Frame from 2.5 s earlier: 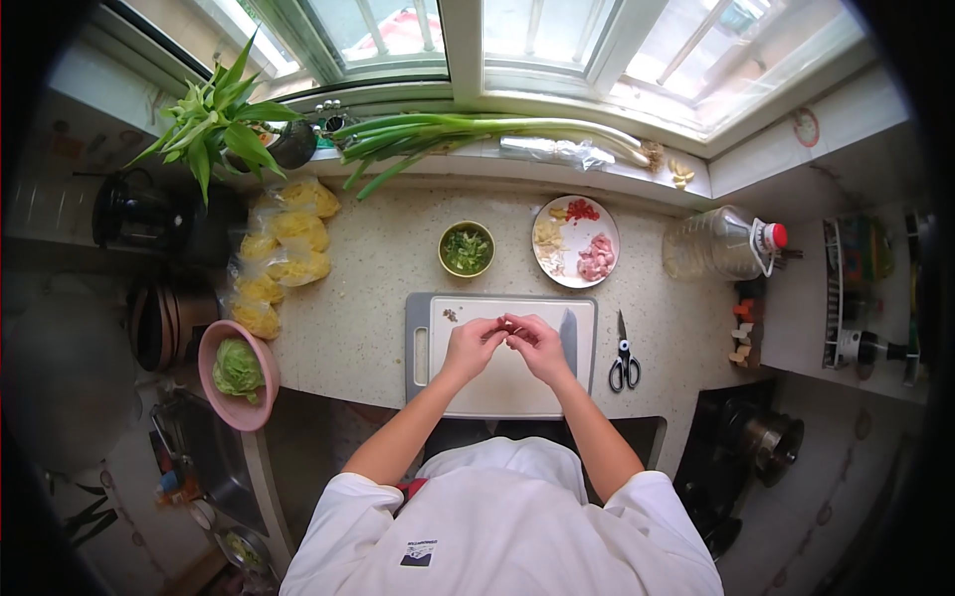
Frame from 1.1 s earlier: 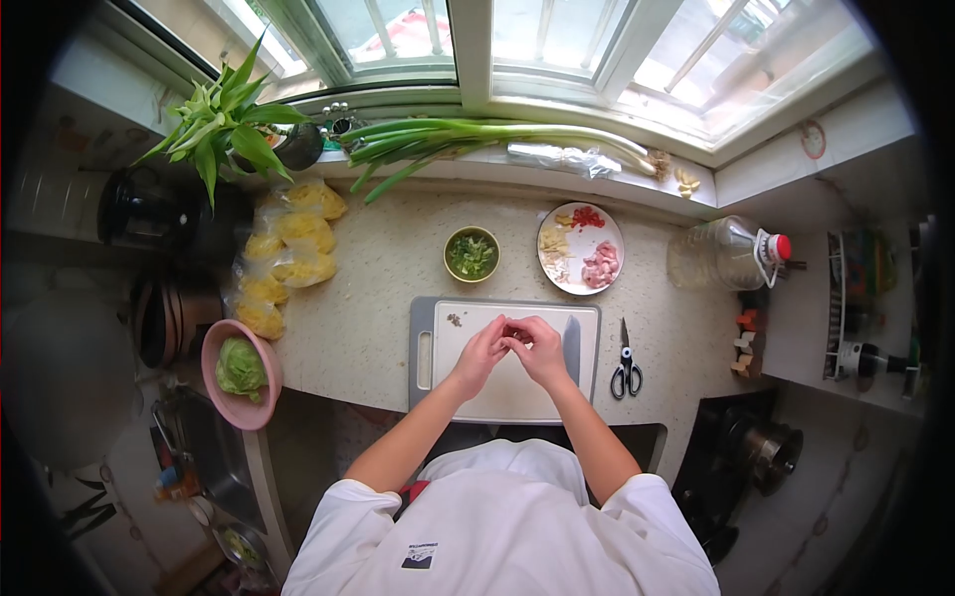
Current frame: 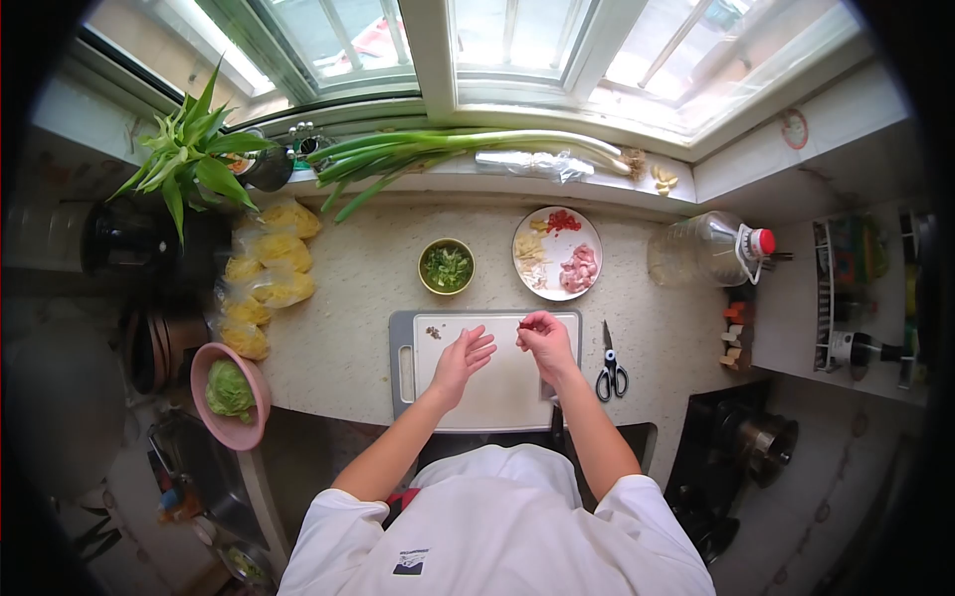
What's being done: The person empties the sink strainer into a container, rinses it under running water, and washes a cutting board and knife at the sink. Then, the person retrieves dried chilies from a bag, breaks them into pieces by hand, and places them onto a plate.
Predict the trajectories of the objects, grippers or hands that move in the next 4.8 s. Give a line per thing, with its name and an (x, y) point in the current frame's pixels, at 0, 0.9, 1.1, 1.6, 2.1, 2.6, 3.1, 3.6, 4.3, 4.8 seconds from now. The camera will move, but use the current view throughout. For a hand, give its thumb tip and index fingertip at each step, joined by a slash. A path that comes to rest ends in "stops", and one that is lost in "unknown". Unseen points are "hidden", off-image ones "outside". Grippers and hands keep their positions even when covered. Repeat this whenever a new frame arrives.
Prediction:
dried red chili pieces: (527, 328) (572, 229) stops
left hand: (464, 329)/(483, 330) (471, 353)/(482, 349) (471, 354)/(481, 350) (469, 358)/(478, 353) (477, 356)/(486, 349) (471, 363)/(482, 356) (467, 364)/(478, 357) (451, 366)/(463, 359) stops
right hand: (521, 330)/(526, 321) (574, 233)/(572, 223) (576, 231)/(572, 223) (580, 226)/(577, 222) (548, 276)/(538, 263) (537, 277)/(532, 271) (541, 270)/(535, 263) (534, 274)/(537, 263) (540, 257)/(534, 250) (524, 253)/(522, 232)

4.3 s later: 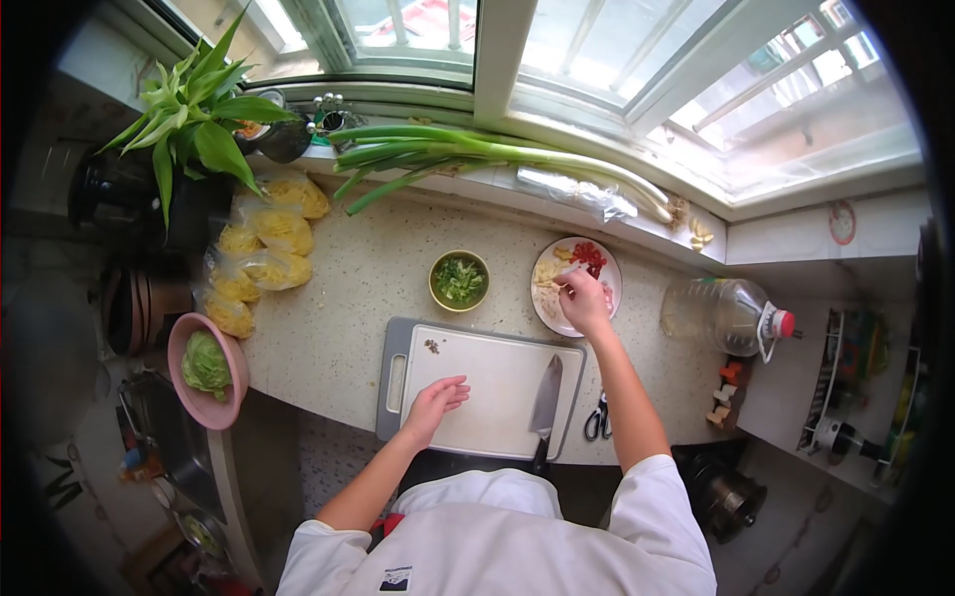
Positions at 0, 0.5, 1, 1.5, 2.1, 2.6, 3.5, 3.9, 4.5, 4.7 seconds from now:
pinch of chopped garlic: (548, 273) (547, 271) (559, 269) (495, 264) (462, 269) stops
pinch of chopped garlic: (546, 277) (546, 277) (546, 277) (546, 277) (546, 277) (551, 274) (559, 269) (461, 269) stops
left hand: (452, 387)/(464, 380) (454, 388)/(466, 381) (452, 386)/(464, 379) (440, 389)/(452, 381) (430, 390)/(443, 383) (439, 389)/(452, 381) (453, 392)/(466, 386) (437, 392)/(450, 384) (438, 389)/(451, 382) (449, 385)/(462, 378)
right hand: (561, 291)/(556, 282) (545, 282)/(547, 259) (557, 272)/(559, 260) (488, 271)/(489, 259) (464, 274)/(460, 264) (515, 281)/(513, 263) (553, 271)/(554, 264) (470, 277)/(467, 269) (507, 281)/(505, 274) (558, 300)/(559, 291)

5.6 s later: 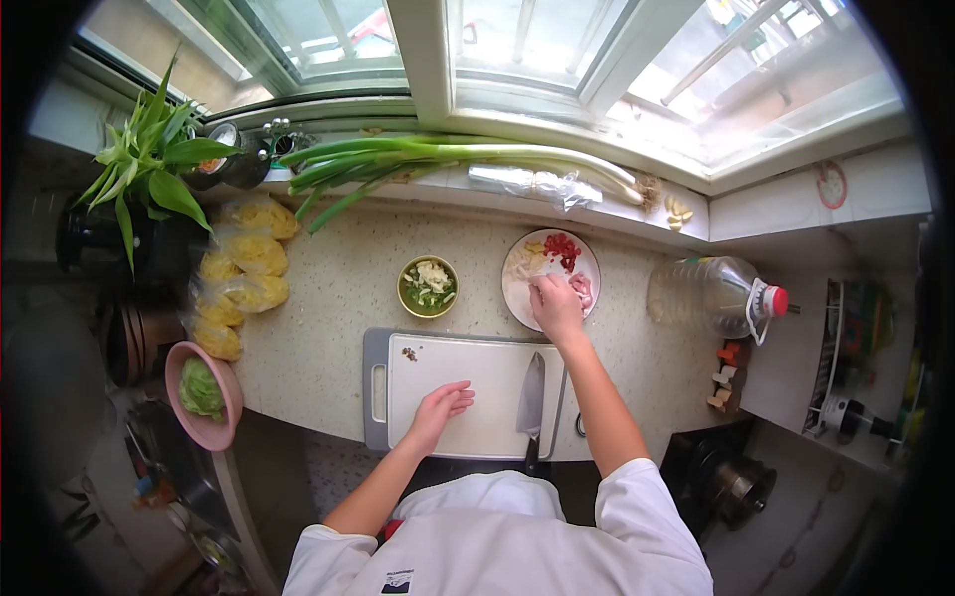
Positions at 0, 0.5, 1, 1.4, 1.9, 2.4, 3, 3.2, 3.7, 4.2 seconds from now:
right hand: (535, 289)/(531, 279) (534, 311)/(536, 311) (520, 310)/(521, 307) (541, 312)/(541, 308) (546, 294)/(547, 293) (525, 300)/(525, 298) (480, 360)/(477, 355) (436, 452)/(422, 443) (460, 468)/(467, 459) (515, 456)/(530, 452)

